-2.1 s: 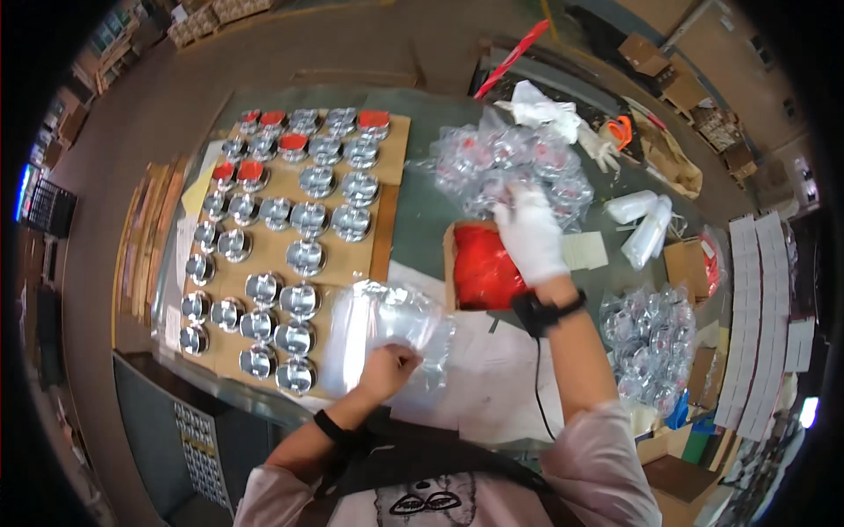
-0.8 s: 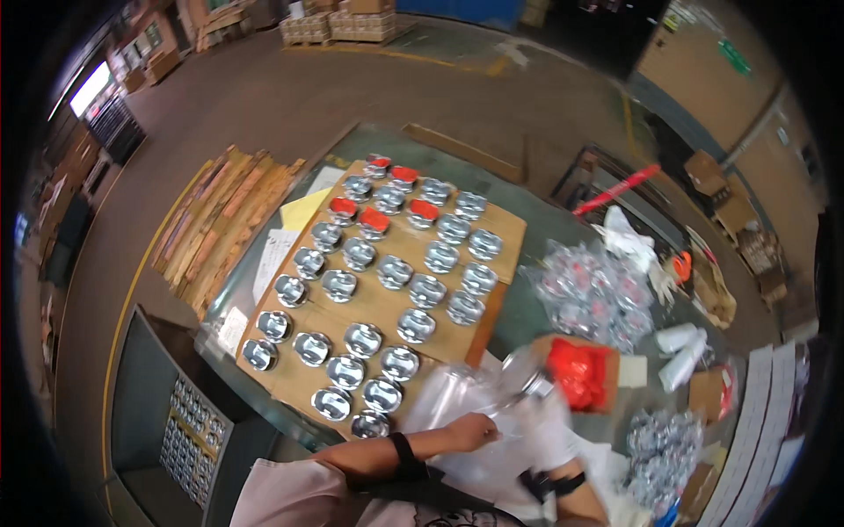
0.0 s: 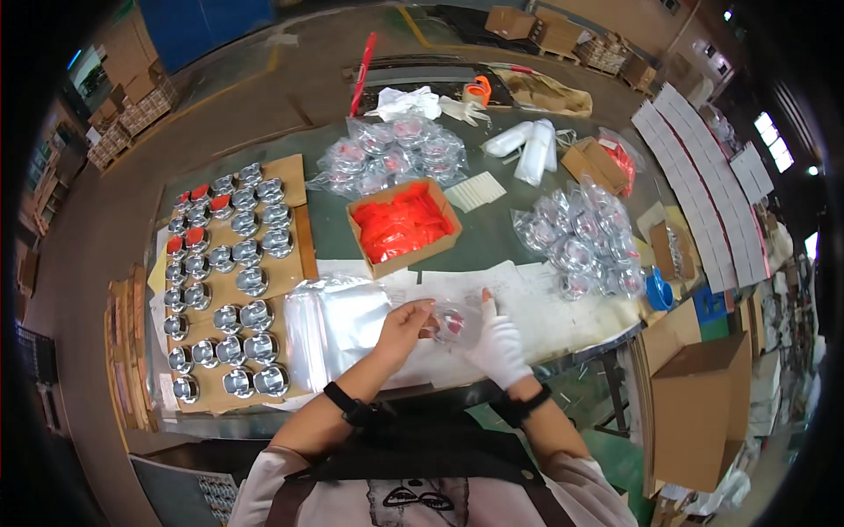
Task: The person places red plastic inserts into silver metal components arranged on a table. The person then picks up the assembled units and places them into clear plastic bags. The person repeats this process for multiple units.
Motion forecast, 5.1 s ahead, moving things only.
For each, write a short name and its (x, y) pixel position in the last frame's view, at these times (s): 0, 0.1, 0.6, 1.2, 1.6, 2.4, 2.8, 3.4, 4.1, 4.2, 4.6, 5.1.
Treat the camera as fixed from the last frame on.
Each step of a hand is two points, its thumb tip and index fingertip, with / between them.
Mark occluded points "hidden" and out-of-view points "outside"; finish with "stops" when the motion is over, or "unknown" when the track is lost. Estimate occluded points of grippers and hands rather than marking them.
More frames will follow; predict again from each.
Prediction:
silver piston with red insert: (452, 324) (458, 325) (434, 329) (404, 152) hidden hidden hidden hidden hidden hidden hidden hidden
silver piston with red insert: (220, 207) (220, 207) (220, 207) (220, 207) (220, 207) (229, 207) (363, 323) (432, 328) (419, 332) (428, 337) (414, 264) (343, 200)
clear plastic bag: (450, 324) (462, 323) (438, 322) (405, 153) hidden hidden hidden hidden hidden hidden hidden hidden
clear plastic bag: hidden hidden hidden (351, 317) (366, 326) (185, 336) (362, 313) (434, 328) (419, 328) (429, 330) (412, 260) (338, 204)
left hand: (429, 309)/(437, 312) (444, 328)/(443, 322) (438, 351)/(433, 336) (375, 330)/(361, 336) (342, 318)/(340, 316) (168, 353)/(169, 357) (362, 331)/(367, 327) (403, 307)/(412, 304) (429, 357)/(422, 341) (430, 355)/(421, 337) (359, 324)/(357, 320) (386, 346)/(370, 346)
right hand: (461, 331)/(481, 299) (459, 332)/(471, 311) (450, 334)/(448, 326) (401, 162)/(405, 158) (362, 312)/(372, 309) (228, 203)/(235, 203) (366, 340)/(365, 330) (445, 329)/(450, 308) (442, 337)/(439, 333) (441, 338)/(443, 336) (424, 268)/(420, 257) (342, 199)/(344, 195)

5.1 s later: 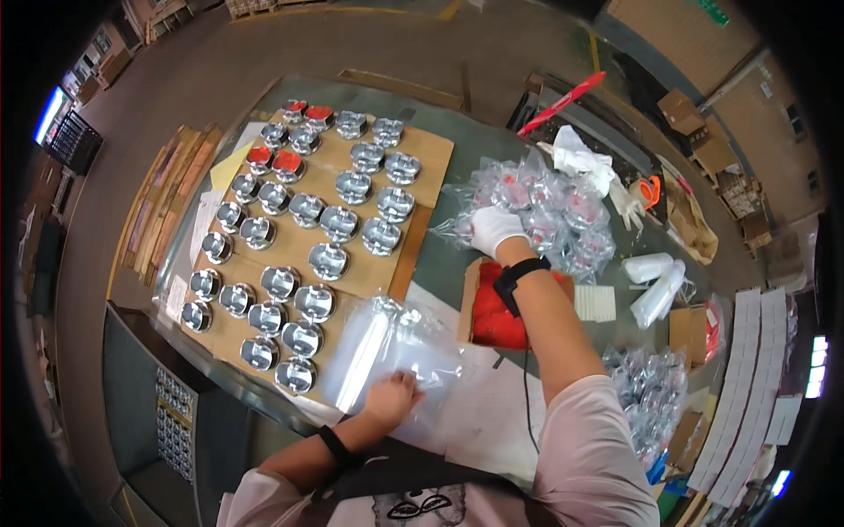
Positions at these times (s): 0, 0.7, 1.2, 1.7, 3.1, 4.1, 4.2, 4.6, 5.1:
silver piston with red insert: (287, 166) (287, 166) (293, 169) (422, 394) (472, 420) hidden hidden hidden hidden
silver piston with red insert: (260, 159) (260, 159) (260, 159) (260, 159) (260, 159) (260, 159) (260, 159) (258, 160) (353, 226)
clear plastic bag: (411, 362) (313, 311) (153, 302) (419, 366) (476, 410) hidden hidden hidden hidden
clear plastic bag: hidden hidden hidden hidden hidden (395, 321) (368, 294) (131, 288) (325, 267)
left hand: (425, 395)/(409, 385) (275, 337)/(285, 321) (145, 322)/(150, 317) (416, 385)/(418, 382) (471, 427)/(477, 410) (376, 334)/(379, 326) (350, 323)/(357, 315) (125, 311)/(131, 308) (309, 337)/(315, 325)
right hand: (472, 229)/(476, 225) (299, 320)/(299, 312) (297, 171)/(309, 169) (416, 409)/(426, 395) (486, 427)/(489, 420) (396, 337)/(404, 336) (358, 314)/(364, 317) (263, 166)/(266, 164) (344, 256)/(359, 222)

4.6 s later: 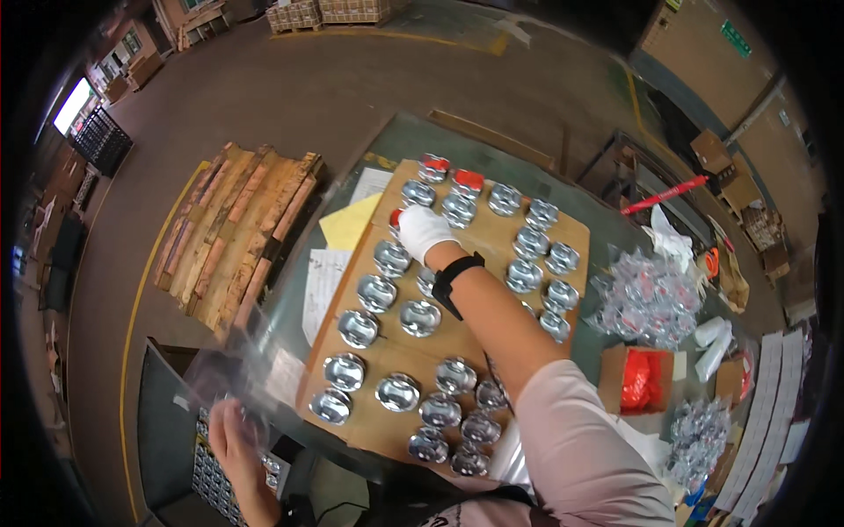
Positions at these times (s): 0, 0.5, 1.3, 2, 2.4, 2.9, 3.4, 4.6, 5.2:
silver piston with red insert: (401, 221) (627, 362) (589, 457) (600, 461) (588, 463) (631, 457) hidden hidden hidden
silver piston with red insert: (467, 183) (467, 183) (467, 183) (467, 183) (467, 183) (467, 183) (467, 183) (496, 175) (558, 476)
clear plastic bag: (237, 375) (523, 366) (603, 455) (603, 461) (596, 458) (630, 451) hidden hidden hidden
clear plastic bag: hidden hidden hidden hidden hidden hidden (568, 434) (290, 314) (569, 447)
left hand: (233, 407)/(240, 402) (503, 430)/(507, 418) (612, 483)/(623, 475) (586, 475)/(583, 468) (581, 479)/(587, 465) (572, 455)/(571, 445) (555, 441)/(549, 441) (307, 376)/(302, 366) (566, 456)/(569, 446)
right hand: (409, 231)/(408, 227) (616, 385)/(612, 350) (594, 457)/(587, 455) (606, 475)/(610, 460) (602, 474)/(597, 468) (634, 452)/(629, 446) (637, 370)/(637, 364) (503, 183)/(507, 180) (546, 481)/(557, 468)

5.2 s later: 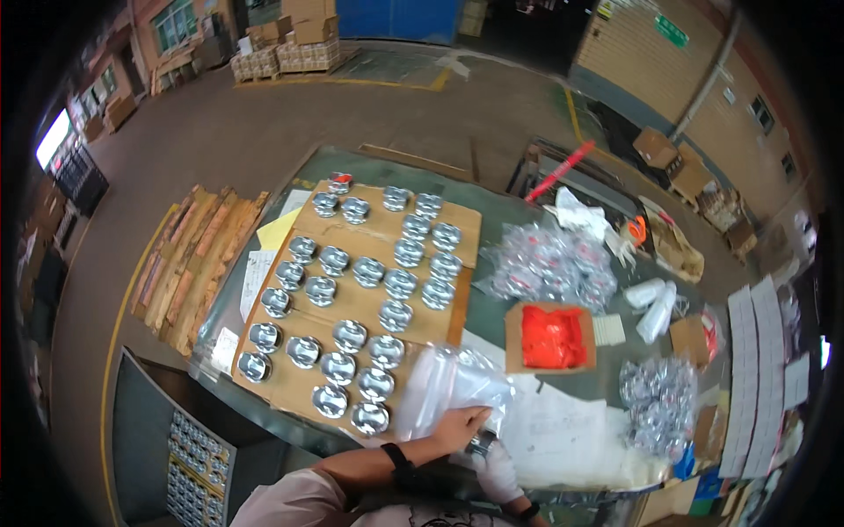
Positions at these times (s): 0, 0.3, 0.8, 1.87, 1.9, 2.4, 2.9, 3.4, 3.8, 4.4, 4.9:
silver piston with red insert: (481, 443) (531, 430) (533, 437) (486, 300) stops
silver piston with red insert: (340, 183) (340, 183) (340, 183) (340, 183) (340, 183) (340, 183) (338, 188) (458, 214) (517, 329) (563, 437) (535, 438)
clear plastic bag: (480, 406) (538, 422) (537, 434) (486, 300) stops
clear plastic bag: hidden hidden hidden (459, 388) (457, 387) (408, 306) (176, 335) (348, 250) (444, 336) (556, 428) (539, 433)
left hand: (489, 422)/(492, 414) (546, 444)/(549, 435) (521, 451)/(517, 446) (479, 417)/(472, 413) (476, 413)/(471, 411) (389, 332)/(394, 324) (176, 358)/(180, 354) (359, 298)/(363, 281) (515, 382)/(515, 376) (554, 437)/(559, 428) (528, 461)/(527, 449)
right hand: (476, 454)/(487, 440) (532, 442)/(532, 433) (540, 454)/(541, 447) (496, 318)/(500, 319) (500, 329)/(504, 329) (404, 331)/(403, 328) (335, 190)/(346, 189) (447, 262)/(442, 228) (447, 381)/(448, 344) (551, 448)/(559, 437) (547, 441)/(550, 439)

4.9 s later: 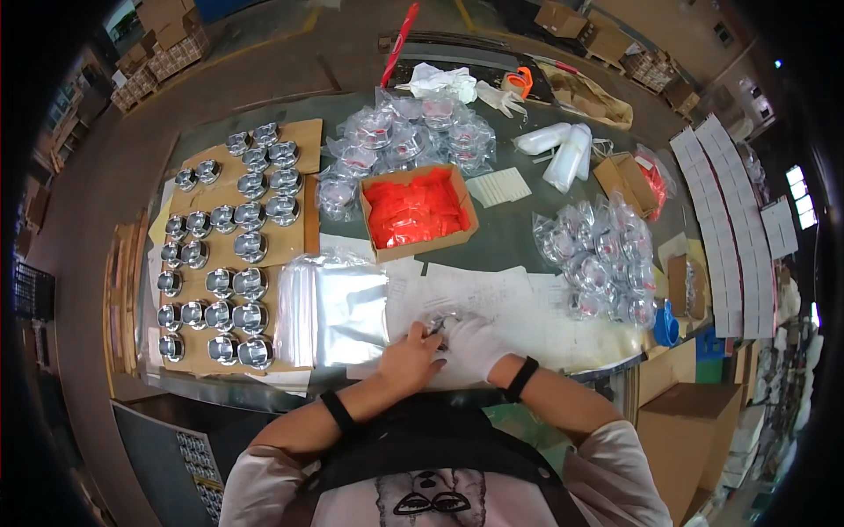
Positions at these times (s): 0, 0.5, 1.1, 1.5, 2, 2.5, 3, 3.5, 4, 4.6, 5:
silver piston with red insert: (437, 329) (441, 149) hidden hidden hidden hidden hidden hidden hidden hidden hidden
clear plastic bag: (442, 323) (440, 150) hidden hidden hidden hidden hidden hidden hidden hidden hidden
bunch of red plastic inserts: hidden hidden hidden hidden (438, 213) (441, 195) (446, 187) (441, 199) (446, 194) (425, 201) (408, 229)
left hand: (439, 359)/(433, 344) (327, 321)/(324, 313) (352, 299)/(347, 302) (431, 217)/(422, 193) (422, 261)/(414, 257) (421, 260)/(417, 256) (403, 177)/(429, 179) (400, 178)/(414, 172) (400, 185)/(422, 177) (420, 184)/(433, 177) (403, 218)/(411, 205)
right hand: (458, 330)/(460, 327) (454, 167)/(455, 160) (475, 178)/(480, 175) (472, 240)/(475, 235) (432, 226)/(443, 195) (453, 201)/(447, 181) (448, 185)/(452, 170) (428, 202)/(439, 180) (432, 196)/(438, 176) (450, 181)/(446, 168) (445, 193)/(436, 180)

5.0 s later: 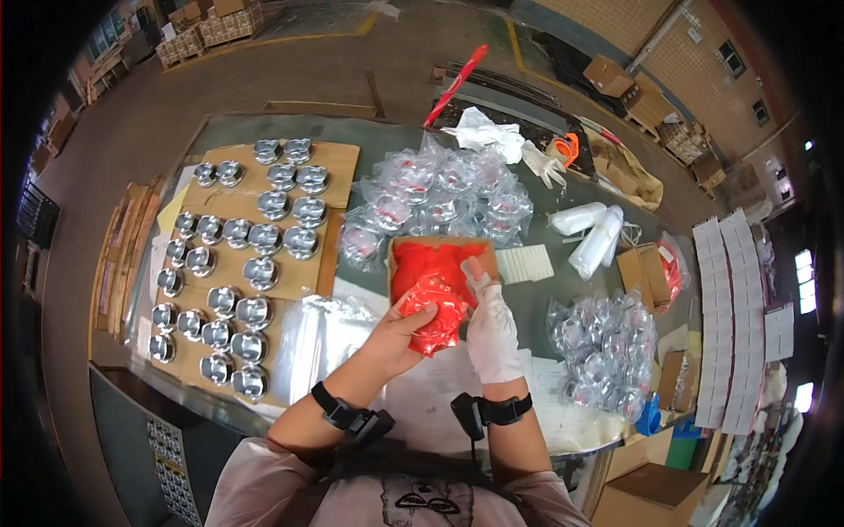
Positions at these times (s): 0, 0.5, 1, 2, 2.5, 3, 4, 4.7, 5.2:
bunch of red plastic inserts: (434, 312) (279, 386) (211, 389) (203, 384) (193, 376) (186, 377) (154, 391) (147, 371) (160, 357)
red plastic insert: hidden hidden hidden hidden hidden (216, 358) hidden hidden (198, 364)
left hand: (433, 303)/(442, 285) (287, 392)/(295, 364) (230, 401)/(236, 394) (206, 381)/(216, 384) (193, 379)/(207, 364) (189, 374)/(199, 366) (151, 389)/(155, 380) (143, 367)/(151, 357) (162, 351)/(168, 344)
right hand: (480, 285)/(473, 263) (290, 400)/(303, 389) (218, 394)/(224, 370) (245, 395)/(245, 376) (251, 349)/(252, 336) (218, 365)/(222, 362) (164, 344)/(165, 335) (164, 314)/(165, 301) (195, 325)/(194, 323)

